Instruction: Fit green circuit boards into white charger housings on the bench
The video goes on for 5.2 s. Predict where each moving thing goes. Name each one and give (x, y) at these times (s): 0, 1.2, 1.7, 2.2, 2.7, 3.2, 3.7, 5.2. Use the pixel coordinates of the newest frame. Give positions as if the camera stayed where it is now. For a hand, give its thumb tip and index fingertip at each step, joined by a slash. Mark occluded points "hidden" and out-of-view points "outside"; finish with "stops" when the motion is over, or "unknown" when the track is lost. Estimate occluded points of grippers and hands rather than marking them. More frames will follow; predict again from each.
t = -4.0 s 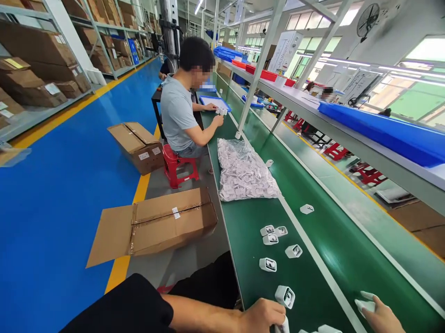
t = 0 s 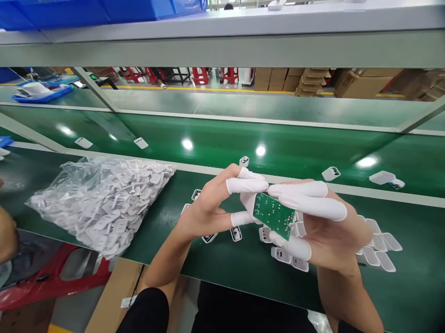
white charger housing: (252, 203) (252, 198) (256, 193) (256, 199) (232, 238) (220, 241) (221, 239) (238, 150)
green circuit board: (274, 215) (273, 214) (270, 195) hidden hidden hidden hidden hidden
left hand: (260, 219)/(270, 185) (261, 218)/(271, 186) (270, 216)/(271, 179) (276, 221)/(254, 191) (233, 296)/(215, 232) (200, 286)/(202, 253) (200, 279)/(204, 249) (246, 162)/(241, 156)
right hand: (270, 230)/(291, 199) (266, 226)/(279, 201) (263, 216)/(273, 180) (264, 220)/(263, 191) (222, 266)/(222, 236) (201, 259)/(206, 243) (203, 256)/(210, 243) unknown

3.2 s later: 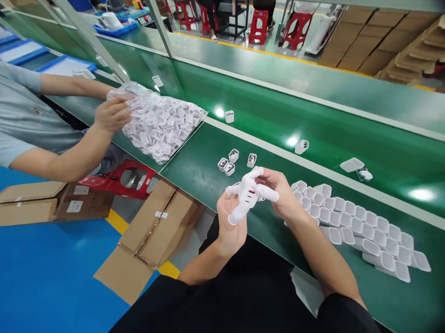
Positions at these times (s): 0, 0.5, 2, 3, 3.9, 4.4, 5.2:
white charger housing: (248, 192) (252, 192) (288, 125) (203, 106) stops
white charger housing: (352, 165) (352, 165) (352, 165) (258, 249) (275, 229) (271, 224) (263, 213)
green circuit board: (364, 175) (364, 175) (364, 175) (303, 151) (308, 216) (283, 217) (278, 215)
left hand: (244, 205)/(242, 189) (244, 201)/(244, 188) (289, 138)/(286, 130) (253, 261)/(252, 233) (265, 220)/(274, 197) (267, 216)/(273, 194) (267, 214)/(273, 193)

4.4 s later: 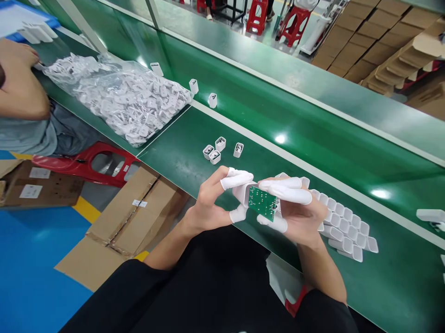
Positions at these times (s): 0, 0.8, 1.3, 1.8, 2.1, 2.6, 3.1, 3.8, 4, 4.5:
white charger housing: (243, 192) (240, 190) (241, 190) (236, 185) (239, 188) (258, 183) (267, 183) (269, 180) (271, 179) (274, 181)
green circuit board: (262, 203) (258, 201) (251, 193) (241, 181) hidden hidden hidden hidden hidden hidden
left hand: (247, 201)/(254, 177) (247, 200)/(254, 176) (248, 203)/(251, 175) (243, 196)/(243, 169) (247, 203)/(243, 168) (257, 198)/(249, 177) (265, 189)/(252, 179) (263, 187)/(250, 175) (263, 188)/(251, 173) (267, 190)/(253, 178)
right hand: (256, 218)/(275, 191) (250, 212)/(266, 190) (248, 206)/(256, 177) (248, 201)/(241, 190) (245, 200)/(246, 180) (258, 184)/(255, 177) (265, 181)/(257, 175) (264, 175)/(255, 173) (265, 179)/(260, 174) (266, 179)/(263, 176)

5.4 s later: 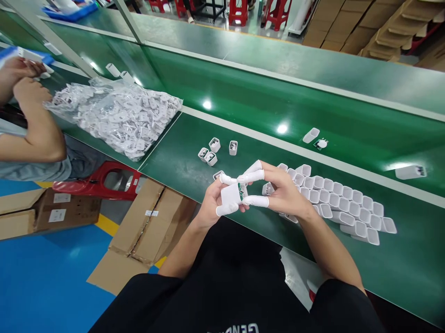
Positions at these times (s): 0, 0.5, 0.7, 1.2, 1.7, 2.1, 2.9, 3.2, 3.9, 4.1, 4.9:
white charger housing: (231, 196) (235, 197) (234, 199) (224, 196) (222, 196) (225, 195) (226, 196) (234, 194) (225, 195) (218, 195) (224, 197)
left hand: (241, 207)/(240, 185) (241, 209)/(236, 188) (238, 210)/(232, 187) (228, 200)/(228, 196) (227, 198)/(225, 196) (227, 200)/(229, 199) (205, 192)/(216, 187) (220, 184)/(228, 178) (224, 198)/(217, 193) (225, 200)/(222, 197) (228, 200)/(231, 195)
right hand: (242, 203)/(237, 184) (243, 204)/(236, 188) (238, 208)/(237, 197) (247, 193)/(242, 180) (247, 195)/(242, 184) (250, 195)/(246, 184) (262, 196)/(257, 178) (239, 208)/(238, 190) (245, 200)/(240, 189) (253, 192)/(250, 179) (243, 149)/(242, 146)

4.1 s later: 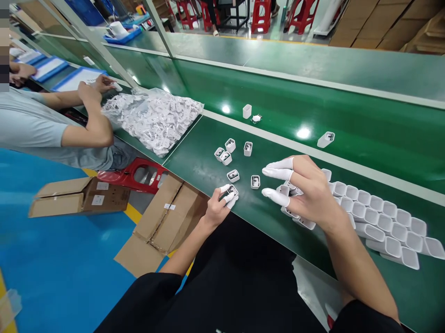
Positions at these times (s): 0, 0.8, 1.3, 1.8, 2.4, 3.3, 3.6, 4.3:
white charger housing: (230, 193) (234, 195) (238, 193) (242, 196) (237, 191) (252, 176) (252, 182) (206, 171)
white charger housing: (247, 111) (247, 111) (247, 111) (247, 111) (184, 76) (300, 236) (275, 232) (271, 227)
green circuit board: (256, 118) (256, 118) (256, 118) (166, 71) (113, 24) (318, 242) (288, 237) (283, 234)
left hand: (237, 198)/(234, 195) (239, 198)/(243, 194) (239, 204)/(243, 195) (245, 206)/(246, 201) (236, 200)/(242, 195) (246, 166)/(251, 169) (252, 168)/(252, 175) (213, 173)/(211, 170)
right hand: (264, 189)/(261, 174) (256, 148)/(256, 146) (236, 115)/(238, 111) (220, 105)/(221, 97) (216, 95)/(214, 88) (301, 239)/(315, 219) (278, 236)/(281, 218) (275, 229)/(277, 212)

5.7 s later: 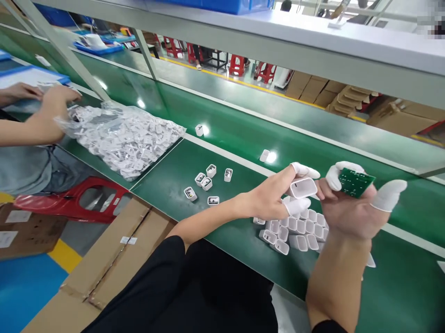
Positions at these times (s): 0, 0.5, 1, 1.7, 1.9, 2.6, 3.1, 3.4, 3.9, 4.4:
white charger housing: (303, 188) (258, 144) (271, 174) (293, 177) (293, 181) (289, 181) (289, 181) (289, 182) (291, 176) (297, 184)
green circuit board: (355, 182) (381, 178) outside (338, 190) (324, 191) (308, 188) (305, 188) (303, 187) (296, 170) hidden
white charger housing: (265, 155) (257, 152) (272, 180) hidden hidden hidden hidden hidden hidden hidden
left hand: (308, 203)/(314, 185) (256, 156)/(259, 147) (266, 183)/(270, 176) (290, 190)/(310, 166) (283, 190)/(314, 170) (290, 196)/(317, 169) (293, 199)/(317, 168) (295, 202)/(317, 170) (292, 189)/(300, 151) (289, 208)/(306, 166)
right hand: (390, 174)/(328, 166) (404, 179)/(377, 159) outside (319, 202)/(358, 182) (304, 208)/(348, 187) (292, 204)/(328, 183) (292, 203)/(325, 182) (294, 202)/(320, 181) (288, 195)/(317, 166) (288, 195)/(313, 169)

